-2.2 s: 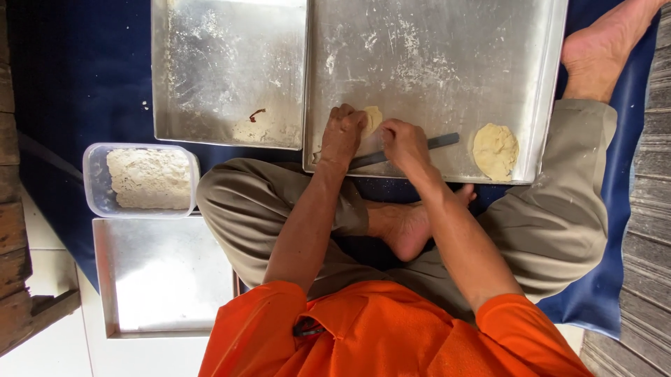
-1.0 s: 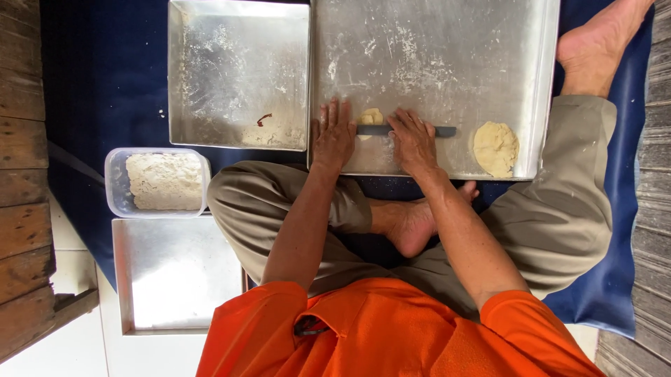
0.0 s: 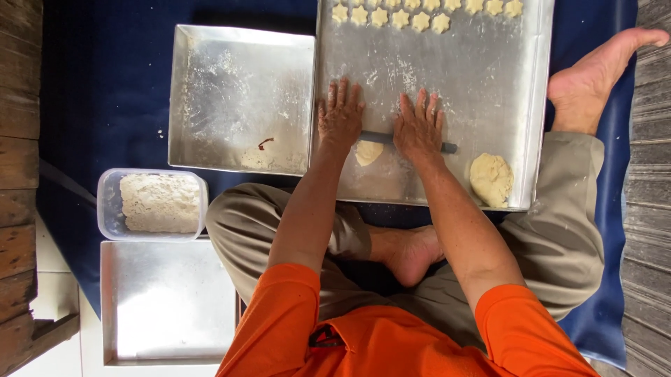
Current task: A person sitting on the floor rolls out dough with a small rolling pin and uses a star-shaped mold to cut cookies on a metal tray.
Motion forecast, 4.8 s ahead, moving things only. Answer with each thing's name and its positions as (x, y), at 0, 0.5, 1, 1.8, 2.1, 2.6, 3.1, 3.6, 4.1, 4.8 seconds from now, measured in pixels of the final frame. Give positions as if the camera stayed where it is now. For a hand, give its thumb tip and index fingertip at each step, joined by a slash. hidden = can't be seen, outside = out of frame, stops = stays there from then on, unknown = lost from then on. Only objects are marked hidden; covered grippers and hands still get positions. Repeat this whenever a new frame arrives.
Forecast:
gray pipe rolling pin: (401, 141) (402, 153) (399, 149) (399, 132) (398, 145) (397, 164) (401, 165) (406, 130) (403, 132) (404, 167)
left hand: (361, 102)/(355, 84) (360, 128)/(353, 108) (358, 126)/(351, 104) (359, 100)/(351, 80) (357, 121)/(351, 102) (357, 155)/(347, 134) (361, 154)/(349, 128) (362, 98)/(351, 73) (360, 93)/(351, 73) (357, 147)/(349, 126)
right hand: (399, 114)/(406, 95) (396, 139)/(403, 120) (395, 131)/(403, 113) (396, 105)/(405, 85) (392, 125)/(402, 107) (391, 160)/(401, 139) (396, 158)/(403, 137) (404, 102)/(414, 78) (404, 92)/(409, 77) (409, 175)/(409, 160)

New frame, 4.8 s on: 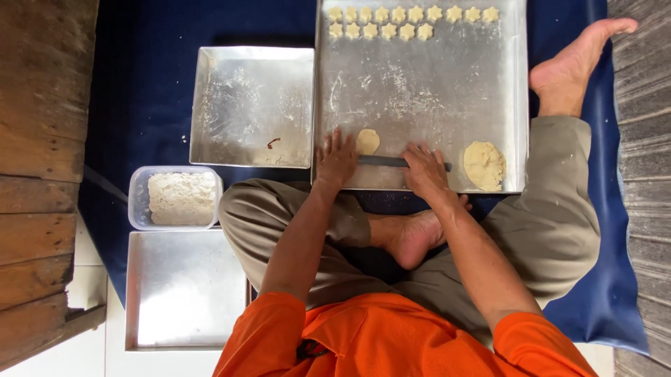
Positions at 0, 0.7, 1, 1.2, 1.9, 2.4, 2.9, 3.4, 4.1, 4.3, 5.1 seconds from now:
gray pipe rolling pin: (398, 162) (450, 126) (456, 119) (454, 120) (458, 117) (410, 112) (400, 95) (393, 94) (388, 118) (389, 140) (391, 117)
small flattened dough piece: (367, 141) (362, 137) (358, 140) (360, 138) (381, 69) (378, 106) stops
left hand: (355, 148)/(348, 132) (359, 124)/(359, 119) (360, 138)/(350, 118) (359, 132)/(356, 128) (380, 77)/(381, 72) (365, 96)/(367, 77) (365, 100)/(353, 80) (360, 74)/(351, 65) (356, 134)/(348, 107) (354, 156)/(350, 133) (358, 118)/(356, 104)
right hand: (403, 167)/(401, 154) (449, 144)/(461, 133) (455, 140)/(464, 131) (454, 140)/(464, 132) (455, 138)/(465, 130) (417, 118)/(418, 106) (396, 90)/(395, 74) (394, 70)/(397, 57) (389, 132)/(399, 108) (395, 162)/(399, 138) (397, 116)/(398, 106)

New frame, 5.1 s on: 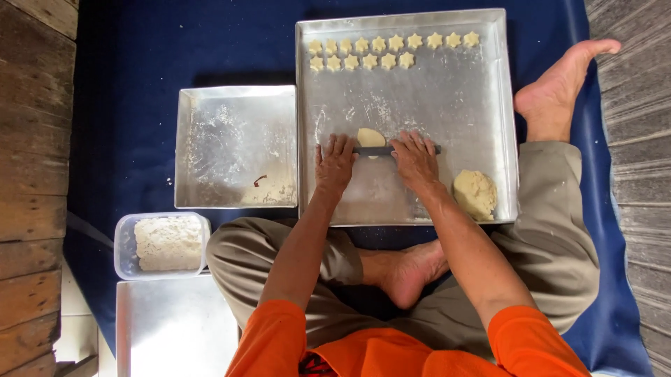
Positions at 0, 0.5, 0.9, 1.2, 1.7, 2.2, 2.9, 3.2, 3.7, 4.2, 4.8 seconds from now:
gray pipe rolling pin: (388, 151) (385, 127) (385, 132) (386, 145) (388, 217) (393, 220) stops
metal star cookie cutter: hidden hidden hidden hidden hidden (347, 174) (374, 140) (376, 141) (378, 141) stops
left hand: (354, 154)/(351, 141) (352, 107)/(346, 94) (352, 109)/(343, 96) (357, 146)/(347, 125) (318, 203)/(320, 205) (347, 168)/(346, 164) (372, 136)/(371, 131) (374, 137)/(372, 134) (373, 147)/(373, 129) (376, 152)/(373, 137) (373, 141)/(366, 129)
right hand: (394, 153)/(394, 142) (394, 103)/(398, 86) (399, 99)/(409, 87) (400, 146)/(405, 125) (410, 207)/(415, 191) (418, 211)/(417, 197) (421, 203)/(417, 190) (420, 201)/(417, 189) (401, 166)/(402, 150) (384, 152)/(387, 137) (392, 150)/(393, 134)

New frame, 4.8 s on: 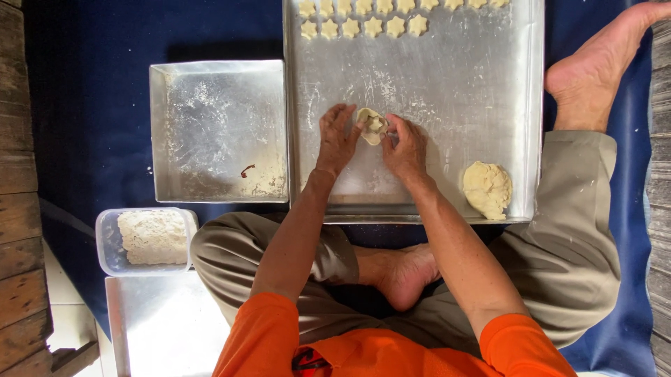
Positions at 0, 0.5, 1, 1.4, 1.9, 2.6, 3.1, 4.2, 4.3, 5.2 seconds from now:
small flattened dough piece: (370, 126) (373, 126) (373, 126) (373, 126) (373, 126) (371, 134) (370, 132) (369, 141) stops
metal star cookie cutter: (375, 125) (374, 125) (374, 124) (375, 124) (374, 129) (375, 132) (374, 129) (375, 138) stops
left hand: (364, 124)/(357, 109) (367, 118)/(353, 98) (366, 117)/(351, 93) (367, 118)/(353, 90) (366, 122)/(353, 93) (360, 121)/(365, 112) (365, 119)/(367, 116) (359, 177)/(341, 135) stops
right hand: (384, 135)/(386, 118) (383, 122)/(392, 121) (384, 122)/(392, 120) (385, 122)/(391, 121) (386, 123)/(391, 123) (381, 138)/(390, 130) (378, 138)/(387, 130) (373, 149)/(377, 130) stops

